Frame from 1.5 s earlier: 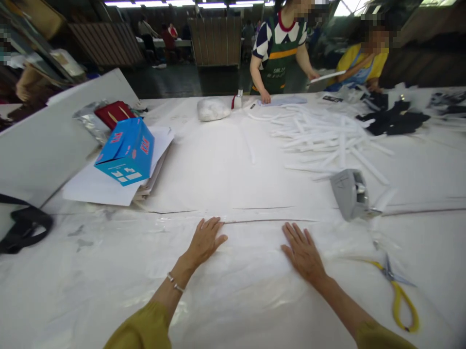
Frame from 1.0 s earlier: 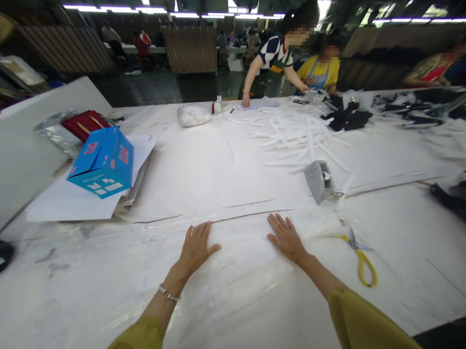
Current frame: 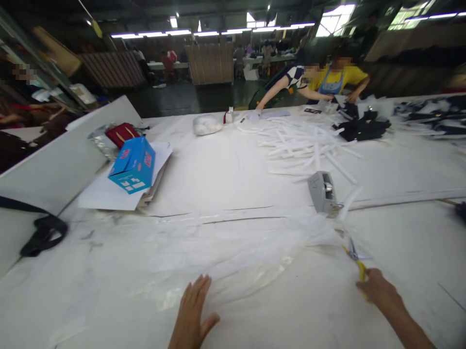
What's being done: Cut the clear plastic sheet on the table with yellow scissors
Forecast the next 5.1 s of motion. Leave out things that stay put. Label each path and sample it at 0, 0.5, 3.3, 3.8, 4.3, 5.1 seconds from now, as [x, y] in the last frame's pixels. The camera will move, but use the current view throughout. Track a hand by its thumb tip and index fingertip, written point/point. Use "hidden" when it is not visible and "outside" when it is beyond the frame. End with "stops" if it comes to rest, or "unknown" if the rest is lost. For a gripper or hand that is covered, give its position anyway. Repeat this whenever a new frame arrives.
yellow-handled scissors: [359, 265] [397, 286] [220, 311] [218, 318] [216, 318] [215, 325]
clear plastic sheet: [211, 260] [207, 267] [206, 243] [192, 251] [192, 255] [191, 258]
left hand: [211, 307]/[209, 281] [216, 331]/[226, 304] [210, 278]/[216, 279] [211, 281]/[213, 286] [210, 283]/[212, 287] [206, 285]/[209, 290]
right hand: [358, 280]/[361, 278] [408, 313]/[403, 305] [219, 312]/[222, 310] [212, 303]/[214, 308] [210, 297]/[211, 313] [206, 305]/[207, 317]

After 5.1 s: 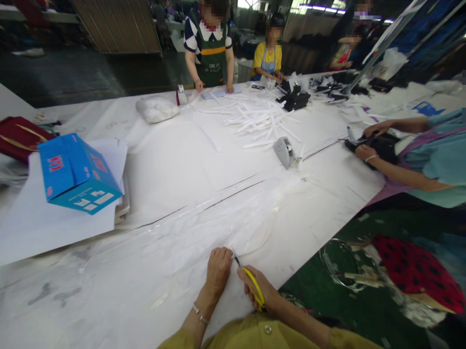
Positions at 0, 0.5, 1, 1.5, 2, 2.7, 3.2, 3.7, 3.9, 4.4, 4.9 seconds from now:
yellow-handled scissors: [248, 276] [247, 277] [245, 272] [245, 268] [245, 267] [240, 262] [240, 261] [237, 255] [237, 255] [236, 250] [235, 254]
left hand: [227, 257]/[232, 258] [228, 254]/[231, 259] [230, 255]/[232, 260] [230, 256]/[232, 261] [223, 252]/[223, 240] [222, 247]/[225, 246] [220, 246]/[224, 246] [223, 246]/[225, 247] [222, 247]/[225, 247] [222, 246]/[225, 249] [218, 239]/[221, 235]
right hand: [236, 268]/[238, 276] [237, 269]/[240, 280] [235, 262]/[237, 273] [233, 259]/[237, 268] [236, 257]/[237, 267] [231, 251]/[231, 259] [230, 252]/[232, 262] [227, 245]/[229, 255] [229, 245]/[229, 254] [225, 243]/[229, 252] [226, 243]/[226, 252]

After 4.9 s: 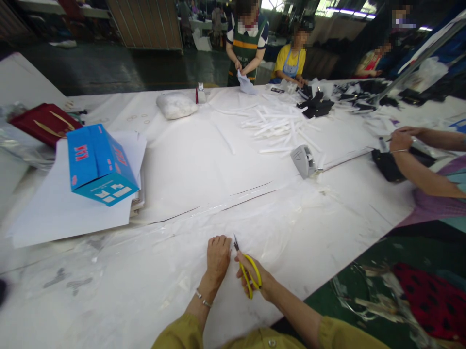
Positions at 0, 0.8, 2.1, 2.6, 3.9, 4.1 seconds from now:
yellow-handled scissors: [246, 265] [243, 257] [242, 251] [241, 250] [237, 246] [237, 247]
left hand: [228, 245]/[231, 242] [229, 246]/[231, 246] [227, 248]/[230, 248] [228, 248]/[230, 249] [220, 230]/[220, 217] [218, 229]/[220, 217]
right hand: [239, 252]/[236, 260] [235, 245]/[234, 253] [231, 243]/[232, 251] [230, 240]/[233, 250] [227, 232]/[229, 244] [226, 235]/[229, 246]

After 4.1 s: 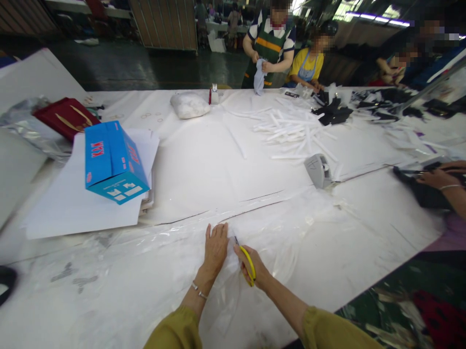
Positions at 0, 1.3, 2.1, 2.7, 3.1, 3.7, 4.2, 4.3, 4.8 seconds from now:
yellow-handled scissors: [245, 258] [244, 261] [244, 259] [245, 268] [247, 272] [246, 271] [245, 265] stops
left hand: [226, 236]/[228, 224] [227, 232]/[227, 226] [224, 233]/[224, 232] [227, 234]/[225, 236] [225, 231]/[224, 234] [225, 235]/[223, 236] [226, 239]/[224, 240] stops
right hand: [234, 244]/[236, 255] [235, 247]/[236, 260] [236, 247]/[235, 260] [238, 260]/[237, 269] [239, 266]/[237, 272] [234, 263]/[236, 272] [236, 253]/[235, 265] [239, 252]/[236, 264] [234, 254]/[236, 264]

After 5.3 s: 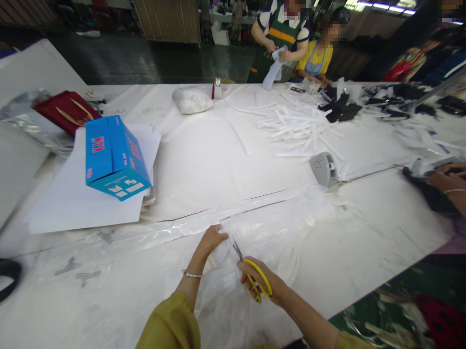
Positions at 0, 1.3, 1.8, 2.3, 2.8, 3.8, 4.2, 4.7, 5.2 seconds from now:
yellow-handled scissors: [250, 270] [256, 278] [249, 266] [249, 264] [249, 268] [242, 255] [242, 252] stops
left hand: [226, 236]/[227, 236] [230, 241]/[224, 237] [232, 241]/[232, 238] [230, 242]/[225, 240] [229, 241]/[225, 240] [232, 237]/[224, 241] [232, 237]/[221, 240] [229, 239]/[220, 243] [226, 242]/[220, 248]
right hand: [239, 263]/[241, 272] [246, 267]/[244, 275] [239, 258]/[238, 266] [239, 256]/[238, 263] [237, 257]/[243, 270] [230, 246]/[238, 255] [232, 240]/[235, 252] stops

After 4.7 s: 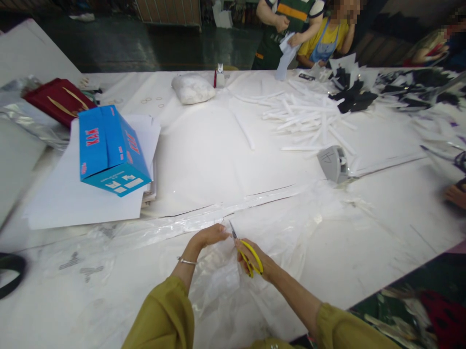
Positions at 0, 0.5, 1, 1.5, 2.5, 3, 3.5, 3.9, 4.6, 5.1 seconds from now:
yellow-handled scissors: [245, 250] [243, 248] [262, 254] [270, 292] [255, 282] [255, 293] [254, 284] [255, 284] [250, 275] [251, 277]
clear plastic sheet: [227, 262] [226, 262] [222, 271] [228, 270] [226, 275] [226, 274] [225, 275] [225, 276] [225, 275] [221, 276]
left hand: [232, 236]/[223, 240] [229, 239]/[223, 244] [203, 255]/[208, 245] [228, 256]/[225, 241] [221, 263]/[222, 263] [223, 264]/[228, 257] [221, 269]/[228, 261] [220, 270]/[227, 263] [219, 272]/[231, 265] [210, 267]/[218, 265]
right hand: [235, 240]/[236, 251] [232, 238]/[236, 249] [255, 247]/[248, 254] [259, 282]/[258, 293] [243, 270]/[243, 280] [247, 281]/[243, 288] [245, 274]/[240, 278] [242, 274]/[247, 285] [238, 267]/[237, 275] [242, 267]/[235, 275]

